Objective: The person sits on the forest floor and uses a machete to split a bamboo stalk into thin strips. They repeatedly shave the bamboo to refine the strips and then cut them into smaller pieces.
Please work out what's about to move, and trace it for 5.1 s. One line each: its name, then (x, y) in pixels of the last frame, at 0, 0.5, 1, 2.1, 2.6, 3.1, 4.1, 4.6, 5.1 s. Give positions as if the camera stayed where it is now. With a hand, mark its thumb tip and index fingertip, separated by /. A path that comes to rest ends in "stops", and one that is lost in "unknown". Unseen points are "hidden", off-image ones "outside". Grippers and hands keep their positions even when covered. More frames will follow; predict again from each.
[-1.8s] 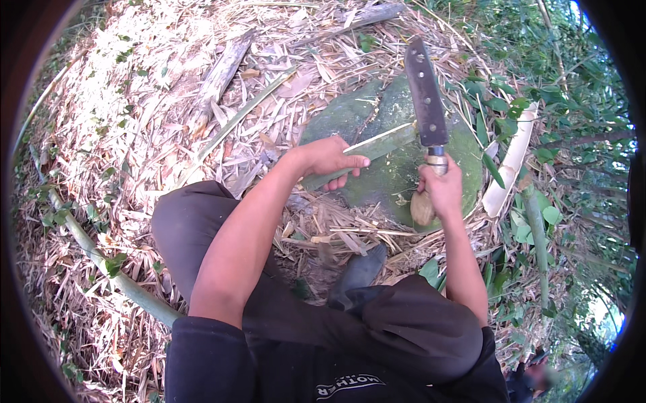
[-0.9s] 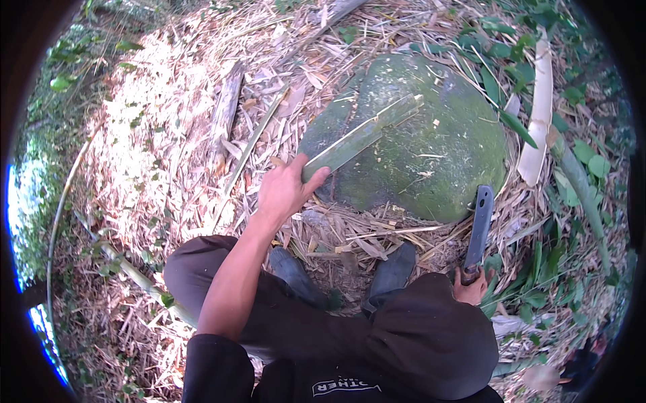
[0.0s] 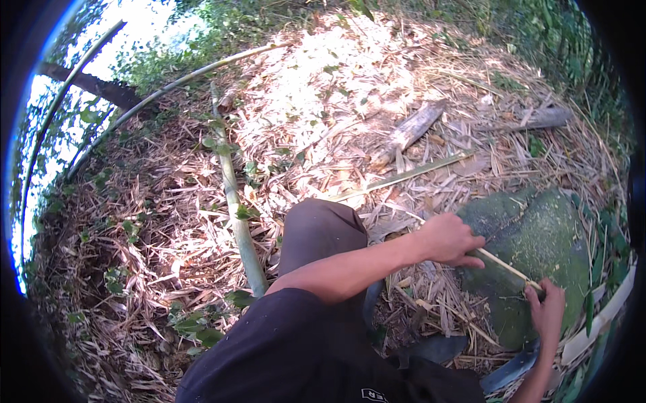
machete with wooden handle: (508, 373) (508, 373) (508, 373) (508, 373) (508, 373) (511, 365) (516, 372) (569, 295) (563, 261)
wide split bamboo slat: (474, 250) (471, 256) (499, 262) (487, 241) (508, 226) (542, 197) (503, 220) (518, 245) (522, 252)
left hand: (479, 266)/(468, 243) (478, 271)/(463, 251) (481, 263)/(462, 248) (481, 239)/(485, 256) (506, 237)/(507, 232) (548, 210)/(542, 197) (496, 227)/(486, 211) (515, 249)/(519, 233) (519, 255)/(523, 248)
right hand: (529, 291)/(540, 291) (529, 290)/(544, 289) (543, 271)/(558, 279) unknown

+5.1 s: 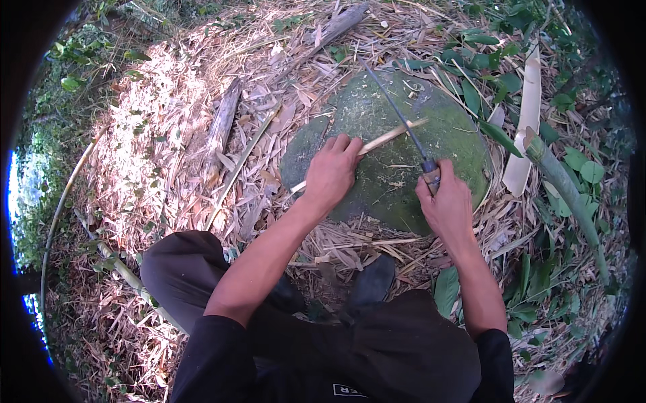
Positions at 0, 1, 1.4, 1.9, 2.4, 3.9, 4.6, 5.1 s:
machete with wooden handle: (406, 126) (374, 100) outside (366, 71) (374, 87) (387, 102) (382, 99) (376, 107)
wide split bamboo slat: (358, 152) (329, 129) (333, 123) (336, 127) (336, 124) (336, 129) (334, 131) (334, 137)
left hand: (358, 157)/(355, 149) (332, 134)/(315, 143) (329, 131)/(314, 138) (331, 130)/(319, 138) (332, 135)/(324, 139) stops
right hand: (424, 179)/(438, 166) (410, 153)/(422, 139) (419, 64)/(440, 49) (393, 125)/(397, 115) (396, 138)/(402, 131) (396, 140)/(398, 136) (391, 147)/(396, 145) (396, 154)/(406, 145)

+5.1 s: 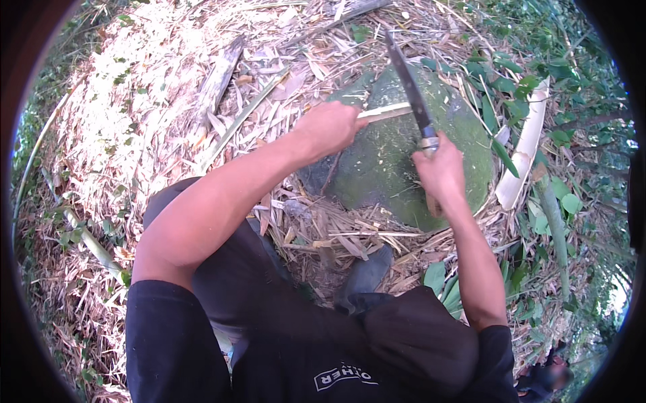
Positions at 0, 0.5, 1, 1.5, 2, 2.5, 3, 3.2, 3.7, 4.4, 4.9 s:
machete with wooden handle: (415, 99) (443, 88) (431, 81) (419, 87) (441, 86) (454, 70) (464, 71) (507, 92) (505, 86) (472, 59) (462, 63)
wide split bamboo slat: (363, 117) (372, 109) (388, 103) (396, 99) (395, 102) (372, 101) (359, 99) (371, 101) (383, 69) (394, 93) (402, 113)
left hand: (366, 116)/(347, 116) (369, 114)/(351, 103) (372, 110)/(360, 101) (366, 103)/(363, 96) (367, 103)/(363, 98) (365, 112)/(345, 98) (366, 118)/(340, 99) (379, 120)/(360, 107) (397, 91)/(402, 77) (397, 114)/(400, 83) (405, 132)/(413, 111)
right hand: (423, 149)/(433, 141) (439, 145)/(445, 142) (444, 141)/(452, 127) (426, 143)/(432, 138) (443, 137)/(453, 130) (439, 131)/(445, 122) (445, 133)/(447, 124) (462, 144)/(463, 135) (462, 156)/(463, 149) (448, 170)/(459, 154) (460, 176)/(473, 151)

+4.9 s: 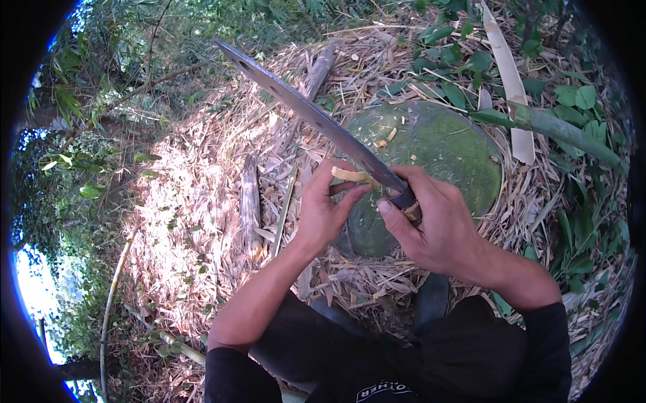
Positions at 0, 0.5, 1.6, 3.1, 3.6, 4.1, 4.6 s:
machete with wooden handle: (328, 129) (349, 120) (335, 124) (416, 91) (397, 99) (397, 107) (377, 125)
wide split bamboo slat: (351, 176) (356, 168) (358, 167) (401, 135) (405, 144) (430, 169) (388, 183)
narrow bamboo strip: hidden hidden hidden hidden (443, 111) (466, 142) (433, 154)
left hand: (364, 188)/(357, 169) (364, 184)/(353, 177) (364, 181)/(345, 183) (333, 194)/(288, 158) (365, 200)/(312, 152) (393, 211)/(359, 162) (381, 196)/(377, 183)
right hand: (386, 206)/(392, 177) (393, 197)/(400, 173) (390, 201)/(398, 177) (415, 183)/(421, 157) (420, 183)/(432, 166) (423, 189)/(432, 179) (420, 196)/(428, 183)

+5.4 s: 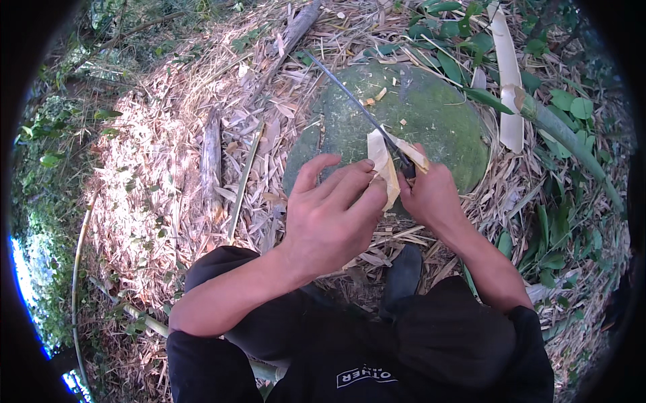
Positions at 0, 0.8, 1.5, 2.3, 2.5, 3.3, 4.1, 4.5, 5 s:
machete with wooden handle: (365, 114) (356, 116) (378, 132) (418, 104) (452, 74) (423, 100) (426, 93) (427, 90) (317, 181)
wide split bamboo slat: (384, 169) (379, 184) (356, 164) (308, 156) (299, 155) (348, 172) (350, 184) (364, 171) (351, 158)
narrow bamboo strip: (412, 154) (407, 156) (425, 106) (454, 96) (447, 89) (453, 87) (462, 75) stops
left hand: (371, 204)/(379, 188) (363, 208)/(371, 196) (340, 182)/(345, 169) (298, 177)/(287, 158) (288, 174)/(279, 156) (322, 192)/(339, 178) (324, 211)/(338, 195) (336, 197)/(357, 182) (317, 187)/(321, 168)
right hand: (399, 176)/(409, 157) (401, 191)/(411, 172) (417, 183)/(426, 170) (444, 150)/(451, 145) (467, 134)/(473, 132) (469, 127)/(473, 125) (481, 109)/(482, 110) (454, 117)/(461, 113) (415, 228)/(427, 194)

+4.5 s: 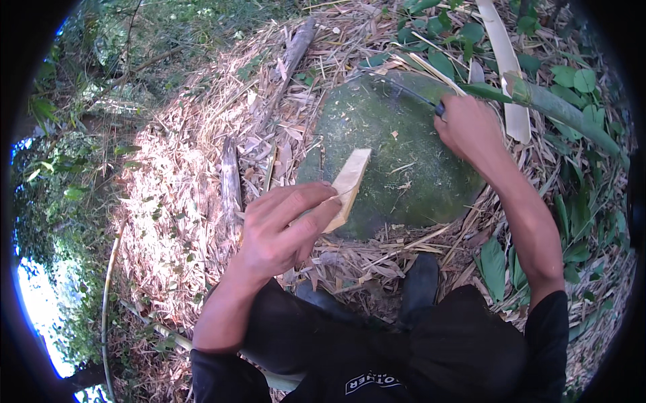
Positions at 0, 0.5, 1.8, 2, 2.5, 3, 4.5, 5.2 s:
machete with wooden handle: (412, 95) (299, 206) (327, 186) (337, 171) (318, 201) (369, 160) (348, 137) (323, 152)
wide split bamboo slat: (343, 191) (337, 179) (334, 195) (339, 193) (336, 183) (327, 187) (322, 177) (333, 182)
left hand: (321, 218)/(335, 203) (309, 210)/(309, 192) (299, 209)/(307, 201) (303, 213)/(307, 205) (307, 217)/(293, 212) (300, 207)/(284, 197) (295, 194)/(288, 199) (317, 204)/(306, 198)
right hand: (444, 117)/(451, 112) (402, 240)/(406, 206) (394, 225)/(408, 204) (395, 213)/(409, 197) (392, 226)/(407, 210) (408, 205)/(420, 193) (399, 208)/(409, 191) (377, 212)/(386, 193)

